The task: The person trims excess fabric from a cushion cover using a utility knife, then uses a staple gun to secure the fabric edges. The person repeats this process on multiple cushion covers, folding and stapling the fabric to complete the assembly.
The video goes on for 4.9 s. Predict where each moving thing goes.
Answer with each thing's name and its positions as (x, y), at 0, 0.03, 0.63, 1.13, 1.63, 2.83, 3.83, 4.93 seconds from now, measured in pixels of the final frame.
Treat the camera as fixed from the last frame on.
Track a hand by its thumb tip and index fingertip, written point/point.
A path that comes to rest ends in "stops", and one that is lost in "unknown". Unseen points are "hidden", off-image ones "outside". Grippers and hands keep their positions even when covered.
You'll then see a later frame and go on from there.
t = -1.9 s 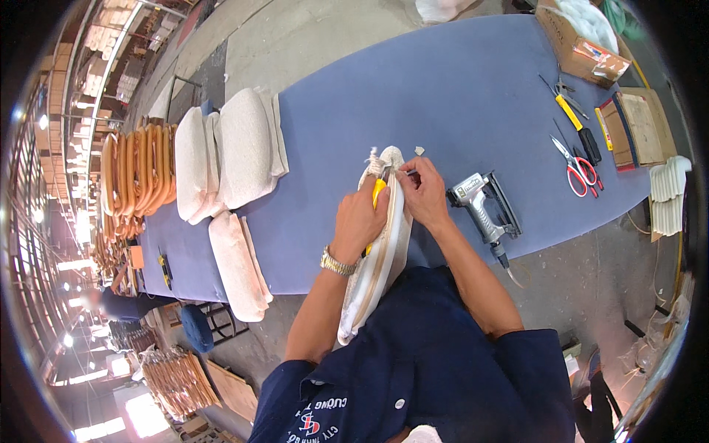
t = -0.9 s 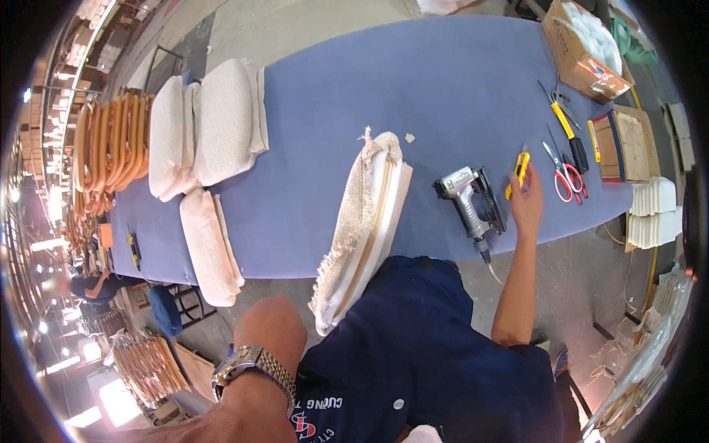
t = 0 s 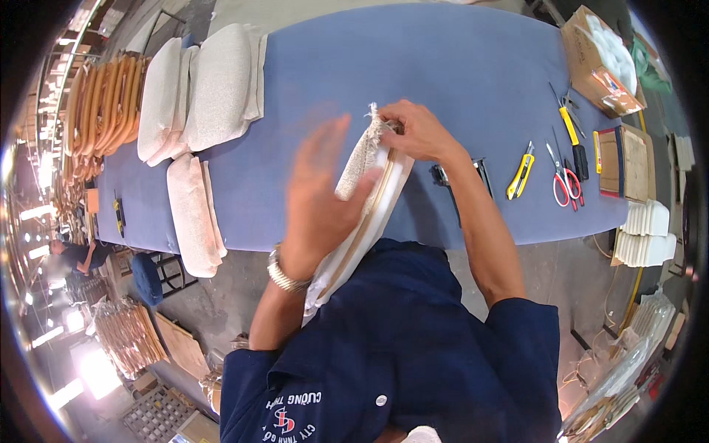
beige fabric-covered cushion panel: (360, 216) (358, 218) (362, 200) (369, 205) (360, 207) (335, 227) (308, 267) (297, 255)
left hand: (354, 209)/(307, 132) (367, 200)/(333, 134) (352, 165)/(348, 127) (407, 150)/(401, 122) (418, 153)/(421, 135) (282, 264)/(285, 254) (277, 204)/(293, 197) (306, 228)/(282, 217)
right hand: (380, 135)/(376, 123) (377, 140)/(373, 128) (370, 125)/(387, 126) (404, 113)/(397, 117) (437, 145)/(431, 131) (434, 184)/(424, 158) (290, 219)/(290, 208) (309, 217)/(299, 211)

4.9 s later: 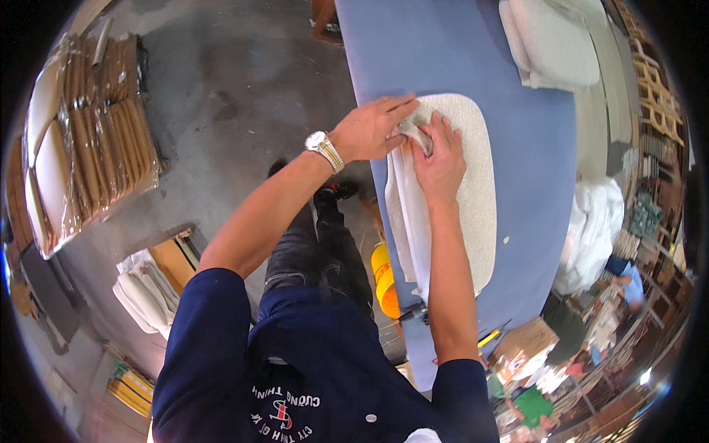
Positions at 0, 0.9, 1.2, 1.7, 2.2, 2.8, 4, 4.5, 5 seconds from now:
left hand: (399, 137)/(414, 102) (407, 105)/(404, 103) (406, 107)/(404, 104) (411, 107)/(409, 101) (409, 114)/(418, 102) (400, 120)/(411, 103) stops
right hand: (414, 140)/(423, 128) (419, 117)/(431, 116) (415, 120)/(429, 119) (420, 118)/(434, 109) (421, 123)/(427, 121) (416, 126)/(423, 117) (417, 139)/(423, 125) (412, 130)/(420, 128) (403, 123)/(414, 126)

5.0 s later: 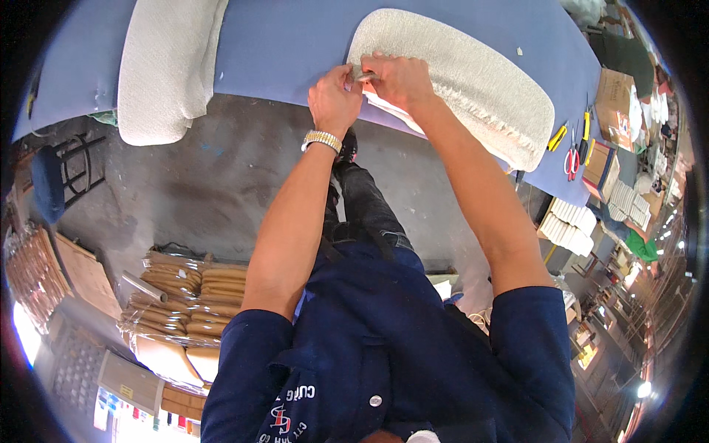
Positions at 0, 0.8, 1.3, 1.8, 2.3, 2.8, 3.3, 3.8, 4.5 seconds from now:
beige fabric-covered cushion panel: (454, 89) (449, 87) (442, 83) (441, 82) (444, 84) stops
right hand: (362, 82)/(369, 72) (362, 76)/(360, 66) (360, 72)/(356, 60) (359, 72)/(357, 62) (363, 68)/(359, 60) (367, 71)/(360, 60) (368, 70)/(359, 59) (368, 70)/(364, 63) (400, 71)/(396, 50)

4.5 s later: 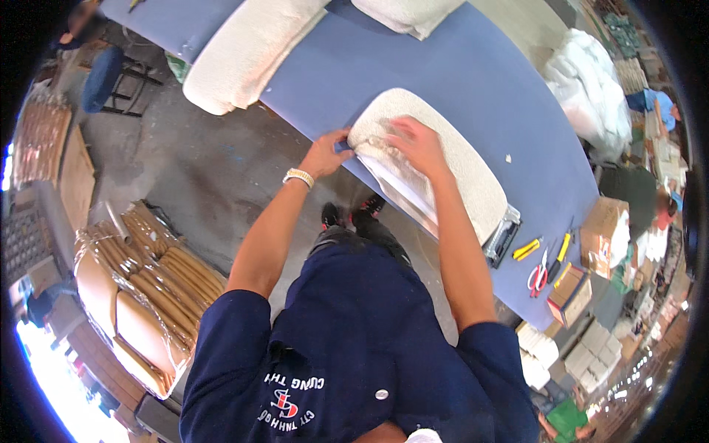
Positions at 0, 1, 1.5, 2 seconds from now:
beige fabric-covered cushion panel: (430, 166) (452, 159) (451, 170) (461, 204)
left hand: (353, 148)/(350, 129) (366, 86)/(374, 100) (354, 100)/(355, 109) (431, 170)/(430, 147)
right hand: (392, 142)/(397, 126) (534, 195)/(522, 189) (530, 204)/(517, 194) (527, 227)/(511, 208)

